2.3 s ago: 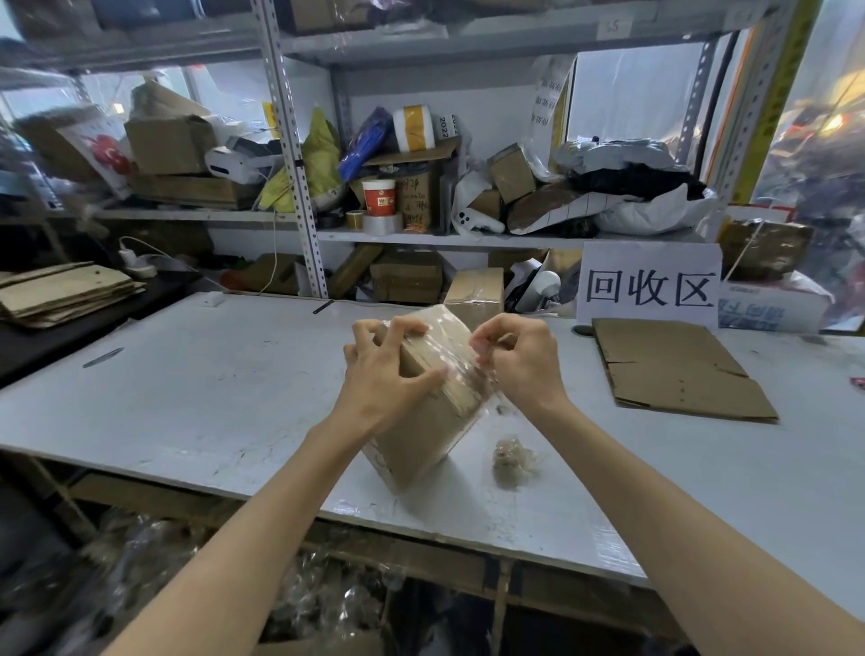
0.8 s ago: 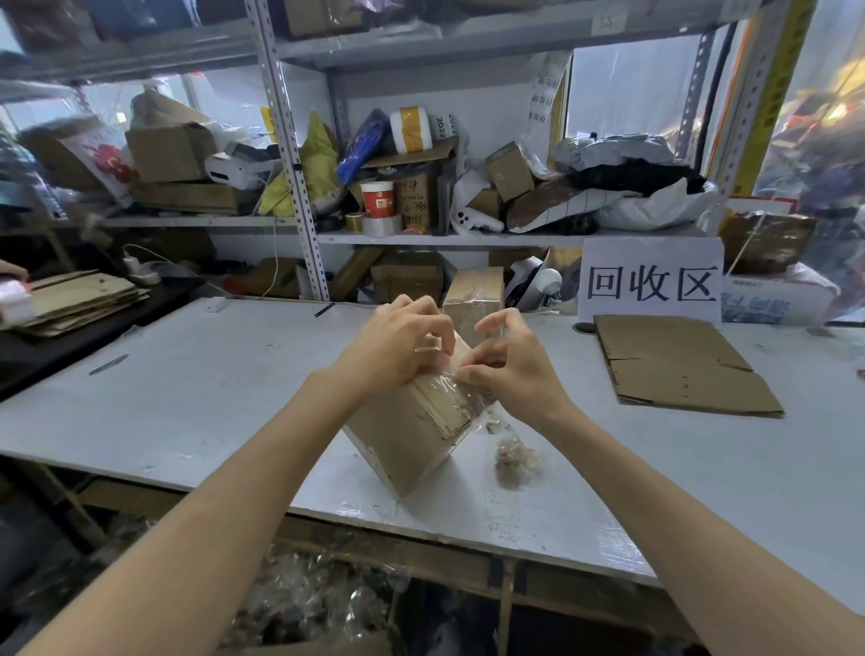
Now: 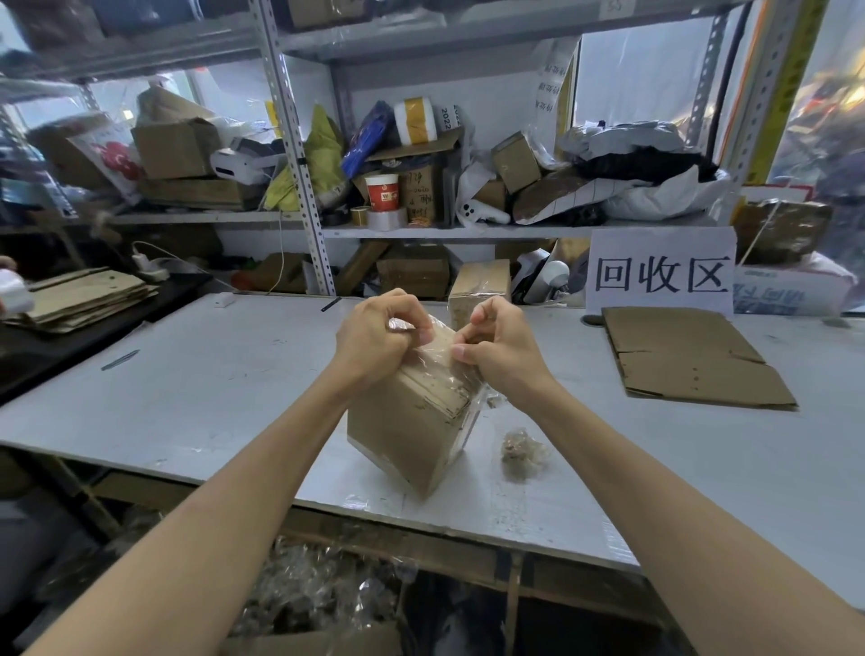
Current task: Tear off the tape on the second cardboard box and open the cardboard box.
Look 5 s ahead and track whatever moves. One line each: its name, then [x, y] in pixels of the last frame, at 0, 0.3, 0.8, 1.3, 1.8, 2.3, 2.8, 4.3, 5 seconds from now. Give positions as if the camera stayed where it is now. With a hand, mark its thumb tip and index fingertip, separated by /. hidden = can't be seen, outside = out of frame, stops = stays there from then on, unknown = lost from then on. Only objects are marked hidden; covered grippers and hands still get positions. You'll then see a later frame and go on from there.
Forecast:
brown cardboard box: [416, 406] [418, 402] [407, 411] [418, 406] [411, 415] [418, 411] [431, 406] [401, 357] [438, 398]
clear packing tape strip: [446, 360] [451, 351] [441, 354] [448, 359] [459, 363] [455, 376] [466, 376] [460, 365] [490, 323]
left hand: [433, 331]/[432, 334] [444, 332]/[450, 290] [455, 355]/[402, 321] [455, 386]/[387, 326] [433, 383]/[405, 336] [424, 401]/[414, 343] [425, 415]/[430, 349] [441, 411]/[401, 332] [443, 405]/[399, 343]
right hand: [456, 354]/[474, 328] [462, 352]/[468, 333] [453, 369]/[456, 353] [458, 361]/[459, 353] [500, 325]/[500, 319] [468, 380]/[460, 360] [481, 371]/[487, 376] [485, 361]/[481, 384] [475, 363]/[494, 359]

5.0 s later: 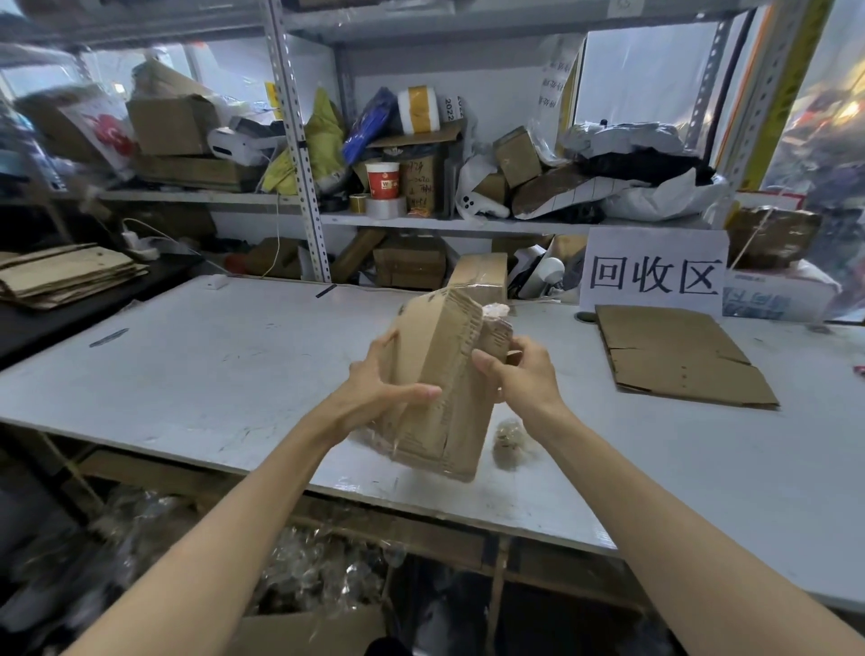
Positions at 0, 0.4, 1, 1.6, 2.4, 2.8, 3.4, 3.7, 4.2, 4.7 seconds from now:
brown cardboard box: [435, 383] [415, 352] [391, 360] [394, 397] [409, 362] [404, 371] [391, 376] [409, 374] [377, 376] [389, 378]
clear packing tape strip: [489, 311] [458, 298] [392, 388] [418, 371] [426, 350] [426, 356] [391, 366] [431, 370] [429, 349] [442, 346]
left hand: [442, 388]/[398, 328] [398, 310]/[385, 317] [401, 307]/[381, 275] [404, 414]/[355, 291] [412, 398]/[359, 281] [416, 409]/[369, 289] [415, 400]/[353, 285] [439, 402]/[373, 282] [451, 403]/[379, 282] [461, 405]/[398, 280]
right hand: [473, 350]/[492, 347] [433, 362]/[452, 313] [442, 344]/[437, 305] [444, 367]/[448, 359] [454, 346]/[463, 321] [460, 364]/[450, 371] [406, 390]/[400, 352] [437, 390]/[443, 377] [424, 371]/[432, 355] [451, 369]/[450, 366]

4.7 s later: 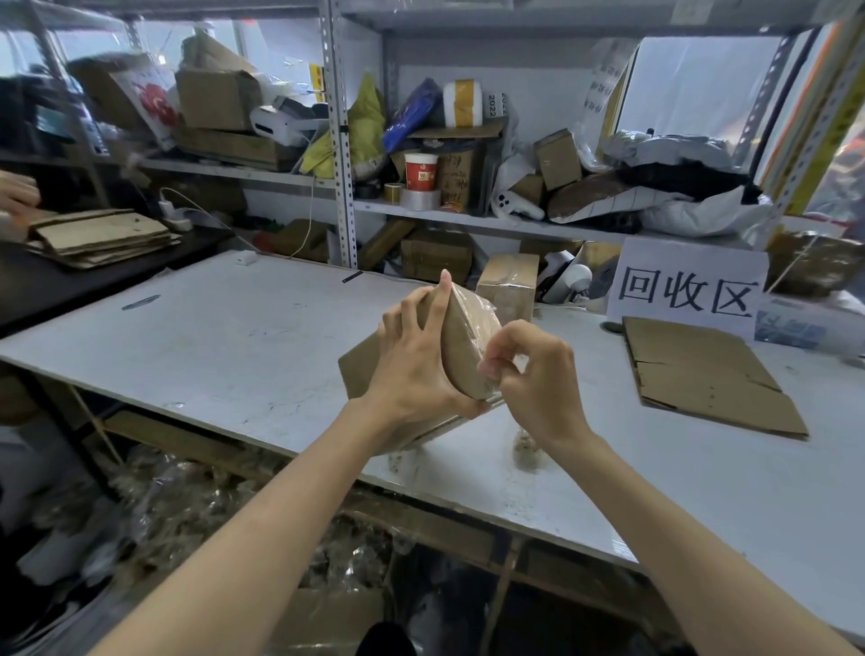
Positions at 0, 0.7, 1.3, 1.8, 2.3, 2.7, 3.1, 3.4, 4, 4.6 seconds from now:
brown cardboard box: [426, 368] [429, 373] [437, 376] [439, 378] [445, 368] [457, 366] [466, 371] stops
clear packing tape strip: [482, 341] [488, 339] [500, 340] [489, 334] [521, 333] [509, 351] [514, 373] [526, 378] stops
left hand: [495, 401]/[442, 272] [499, 392]/[445, 269] [510, 392]/[441, 271] [518, 399]/[454, 273] [477, 347]/[421, 262] [467, 388]/[426, 304] [492, 396]/[438, 313] [492, 403]/[447, 317] [491, 406]/[446, 319] [471, 409]/[429, 320]
right hand: [488, 365]/[489, 362] [486, 343]/[489, 347] [489, 340]/[506, 292] [494, 334]/[499, 343] [543, 321]/[547, 331] [528, 346]/[553, 286] [512, 353]/[520, 347] [545, 347]/[539, 354] [546, 352]/[551, 364] [554, 346]/[549, 359]

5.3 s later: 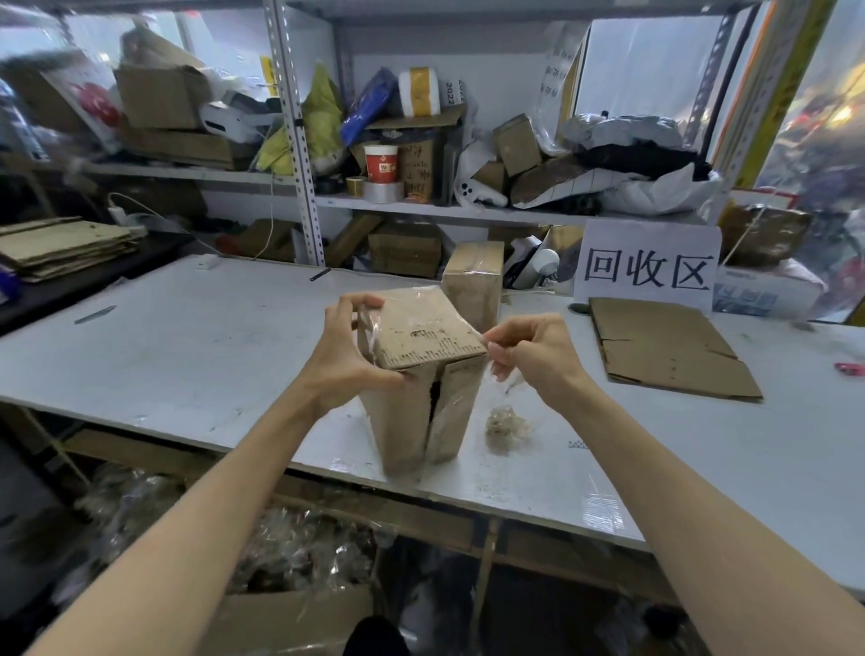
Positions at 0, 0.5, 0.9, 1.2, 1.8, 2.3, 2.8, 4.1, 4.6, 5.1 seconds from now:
brown cardboard box: [423, 379] [407, 381] [413, 384] [398, 386] [393, 366] [381, 364] [390, 357] [397, 367] [407, 392] [408, 392]
clear packing tape strip: [487, 358] [462, 356] [454, 357] [455, 352] [461, 339] [415, 376] [419, 362] [429, 350] [455, 388] [455, 397]
left hand: [404, 377]/[386, 305] [385, 381]/[370, 310] [430, 361]/[388, 304] [429, 351]/[388, 305] [425, 329]/[370, 273] [383, 320]/[361, 290] [411, 367]/[336, 292] [399, 343]/[391, 310] [444, 415]/[425, 337] [447, 419]/[428, 340]
right hand: [494, 352]/[481, 346] [476, 344]/[465, 349] [460, 313]/[458, 327] [460, 331]/[462, 343] [442, 351]/[455, 336] [435, 336]/[465, 326] [430, 367]/[417, 343] [420, 401]/[424, 365] [440, 369]/[446, 357] [446, 374]/[461, 367]

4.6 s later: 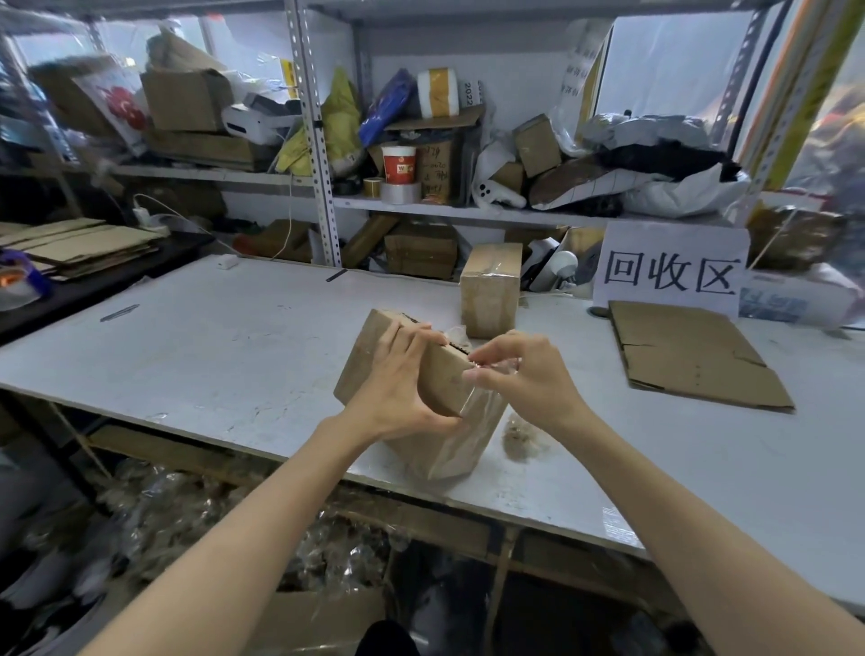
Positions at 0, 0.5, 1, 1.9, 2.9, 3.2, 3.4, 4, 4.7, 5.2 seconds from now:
brown cardboard box: [426, 395] [427, 395] [430, 395] [427, 396] [433, 399] [444, 397] [445, 394] [458, 388] [449, 384] [414, 343]
clear packing tape strip: [476, 392] [476, 402] [474, 412] [469, 424] [482, 401] [480, 386] [497, 407] [511, 430] [480, 395] [457, 346]
left hand: [464, 420]/[444, 340] [466, 423]/[448, 343] [468, 419]/[451, 340] [456, 370]/[454, 341] [482, 396]/[433, 357] [445, 397]/[435, 358] [444, 409]/[432, 368] [443, 404]/[427, 370] [436, 348]/[425, 362] [433, 384]/[388, 326]
right hand: [461, 373]/[467, 360] [466, 378]/[482, 372] [496, 398]/[497, 399] [481, 413]/[484, 410] [488, 403]/[487, 405] [508, 404]/[488, 416] [515, 417]/[510, 408] [525, 423]/[520, 411] [448, 381]/[482, 374] [468, 389]/[473, 394]

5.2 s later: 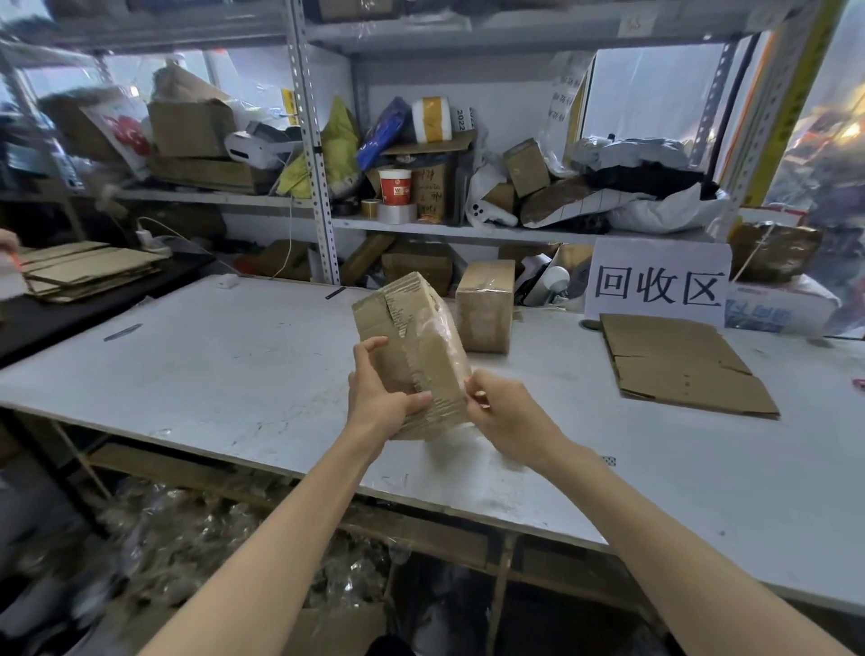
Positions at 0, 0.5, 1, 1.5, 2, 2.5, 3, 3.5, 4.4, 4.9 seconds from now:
brown cardboard box: [412, 356] [432, 369] [425, 383] [419, 391] [432, 384] [426, 379] [434, 375] [431, 374] [453, 360] [466, 364]
clear packing tape strip: [453, 358] [473, 343] [501, 367] [486, 386] [503, 382] [487, 405] [488, 425] [496, 438] [470, 436] [492, 440]
left hand: [431, 395]/[387, 340] [455, 387]/[391, 321] [431, 416]/[376, 325] [448, 375]/[404, 293] [419, 393]/[409, 319] [431, 392]/[408, 306] [429, 386]/[422, 303] [416, 388]/[415, 304] [471, 365]/[444, 314] [490, 361]/[458, 319]
right hand: [464, 399]/[468, 404] [469, 344]/[460, 347] [529, 360]/[514, 334] [481, 352]/[474, 348] [539, 348]/[515, 343] [484, 357]/[495, 344] [521, 359]/[516, 368] [473, 345]/[505, 359] [493, 348]/[506, 367] [495, 371]/[509, 396]

